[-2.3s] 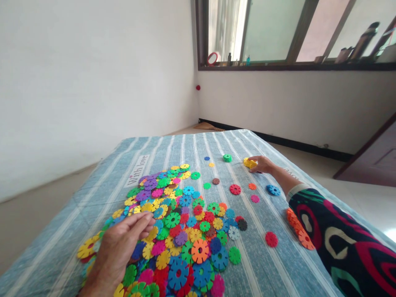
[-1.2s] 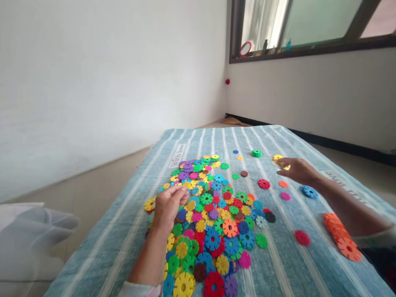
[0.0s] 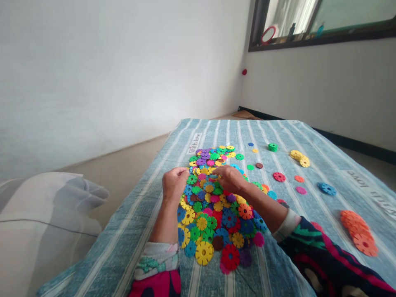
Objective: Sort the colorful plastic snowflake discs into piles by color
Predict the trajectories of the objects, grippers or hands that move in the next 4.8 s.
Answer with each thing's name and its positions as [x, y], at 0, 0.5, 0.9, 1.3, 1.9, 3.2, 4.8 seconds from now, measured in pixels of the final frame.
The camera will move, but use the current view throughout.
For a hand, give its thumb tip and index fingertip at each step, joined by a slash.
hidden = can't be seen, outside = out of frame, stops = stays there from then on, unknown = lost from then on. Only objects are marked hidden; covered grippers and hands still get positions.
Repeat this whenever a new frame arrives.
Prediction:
stack of blue discs: [327, 189] [327, 189] [327, 189] [327, 189] [327, 189] [327, 189] [320, 181]
yellow snowflake disc: [213, 177] [241, 183] [235, 192] [223, 184] [223, 185] [224, 186] [221, 183]
blue snowflake disc: [259, 220] [259, 220] hidden hidden hidden [261, 219] [321, 179]
left hand: [188, 172]/[188, 172] [215, 178]/[214, 178] [234, 191]/[232, 196] [223, 183]/[221, 187] [223, 183]/[221, 187] [224, 184]/[221, 189] [219, 182]/[218, 182]
right hand: [220, 179]/[212, 176] [243, 186]/[239, 181] [238, 194]/[235, 188] [227, 229]/[225, 213] [256, 227]/[254, 224] [265, 228]/[257, 216] [323, 187]/[316, 175]

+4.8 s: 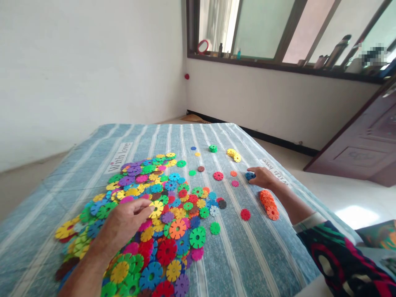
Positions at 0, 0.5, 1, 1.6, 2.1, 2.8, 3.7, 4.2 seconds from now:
stack of blue discs: [250, 176] [249, 171] stops
yellow snowflake disc: [157, 209] [156, 209] [156, 209] [157, 209] [157, 212] [156, 212] [163, 204] [171, 207]
left hand: [153, 209]/[153, 208] [152, 209]/[153, 208] [153, 208]/[152, 212] [153, 208]/[154, 209] [156, 210]/[155, 215] [153, 211]/[155, 211] [160, 207]/[159, 205] [168, 208]/[166, 209]
right hand: [252, 181]/[247, 172] [249, 176]/[247, 172] [245, 169]/[248, 168] [247, 171]/[249, 169] [239, 187]/[238, 180] [216, 206]/[214, 205] [194, 211]/[193, 204] [175, 208]/[177, 200]

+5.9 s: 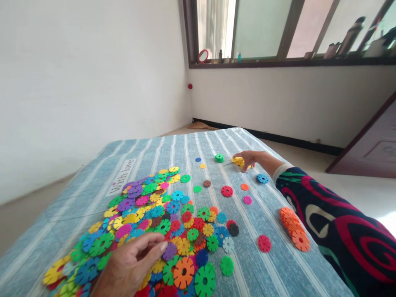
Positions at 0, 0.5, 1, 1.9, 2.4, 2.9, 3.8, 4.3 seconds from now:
left hand: [168, 243]/[163, 244] [227, 172]/[225, 171] [238, 158]/[233, 158] stops
right hand: [243, 174]/[232, 158] [243, 173]/[237, 158] [244, 170]/[239, 161] [241, 169]/[236, 161] [238, 165]/[237, 160] [240, 166]/[238, 161] [196, 247]/[190, 240] [177, 270]/[176, 254]

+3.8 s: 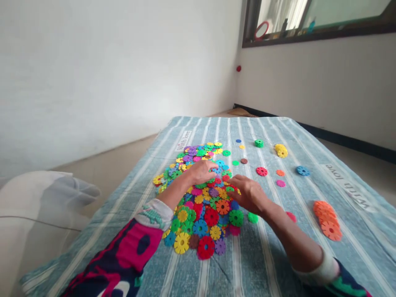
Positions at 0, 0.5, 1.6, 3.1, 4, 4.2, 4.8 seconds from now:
left hand: [215, 174]/[216, 175] [203, 183]/[207, 176] [210, 190]/[213, 187] [208, 182]/[208, 183] [208, 184]/[208, 187] stops
right hand: [229, 193]/[226, 187] [215, 200]/[215, 193] [232, 196]/[235, 195] [242, 234]/[237, 209] [256, 226]/[251, 218] [239, 227]/[236, 221] [237, 226]/[237, 219]

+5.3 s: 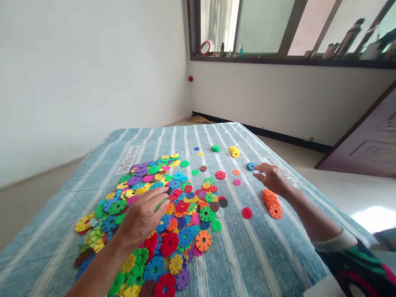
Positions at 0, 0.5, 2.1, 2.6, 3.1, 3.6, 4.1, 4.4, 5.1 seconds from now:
stack of blue discs: [251, 167] [250, 165] [246, 157] stops
stack of orange discs: [272, 204] [272, 204] [272, 204] [272, 204] [272, 204] [269, 200] [269, 201] [270, 203] [263, 173]
left hand: [168, 201]/[171, 199] [226, 181]/[226, 187] [244, 161]/[243, 160] [244, 162]/[243, 160] [244, 169]/[247, 167] [265, 202]/[264, 198] [265, 202]/[265, 201] [264, 202]/[267, 201] [259, 174]/[260, 175]
right hand: [254, 175]/[251, 171] [249, 168]/[252, 165] [243, 160]/[244, 156] [246, 161]/[247, 161] [254, 169]/[254, 164] [269, 204]/[267, 192] [271, 203]/[265, 193] [273, 211]/[263, 194] [261, 177]/[257, 167]

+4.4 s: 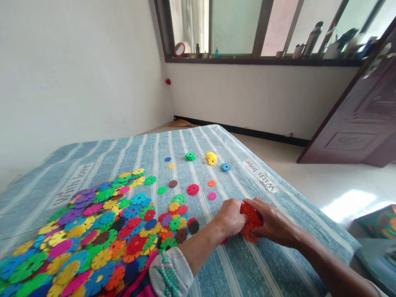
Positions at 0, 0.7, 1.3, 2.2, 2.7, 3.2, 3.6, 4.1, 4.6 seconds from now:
stack of blue discs: [226, 167] [226, 167] [226, 167] [226, 167] [226, 167] [225, 173] [213, 186] stops
stack of orange discs: [250, 221] [242, 183] [243, 185] [242, 186] [243, 195] stops
blue snowflake disc: hidden hidden hidden hidden hidden hidden outside [101, 292] [135, 291]
left hand: [244, 220]/[247, 218] [239, 185]/[241, 185] [240, 187]/[240, 187] [244, 185]/[240, 188] unknown
right hand: [253, 232]/[242, 211] [241, 188]/[236, 176] [242, 189]/[244, 188] [241, 191]/[243, 190] [245, 191]/[246, 182] [227, 171]/[228, 168] [173, 232]/[172, 228] outside/[114, 285] [142, 296]/[142, 287]

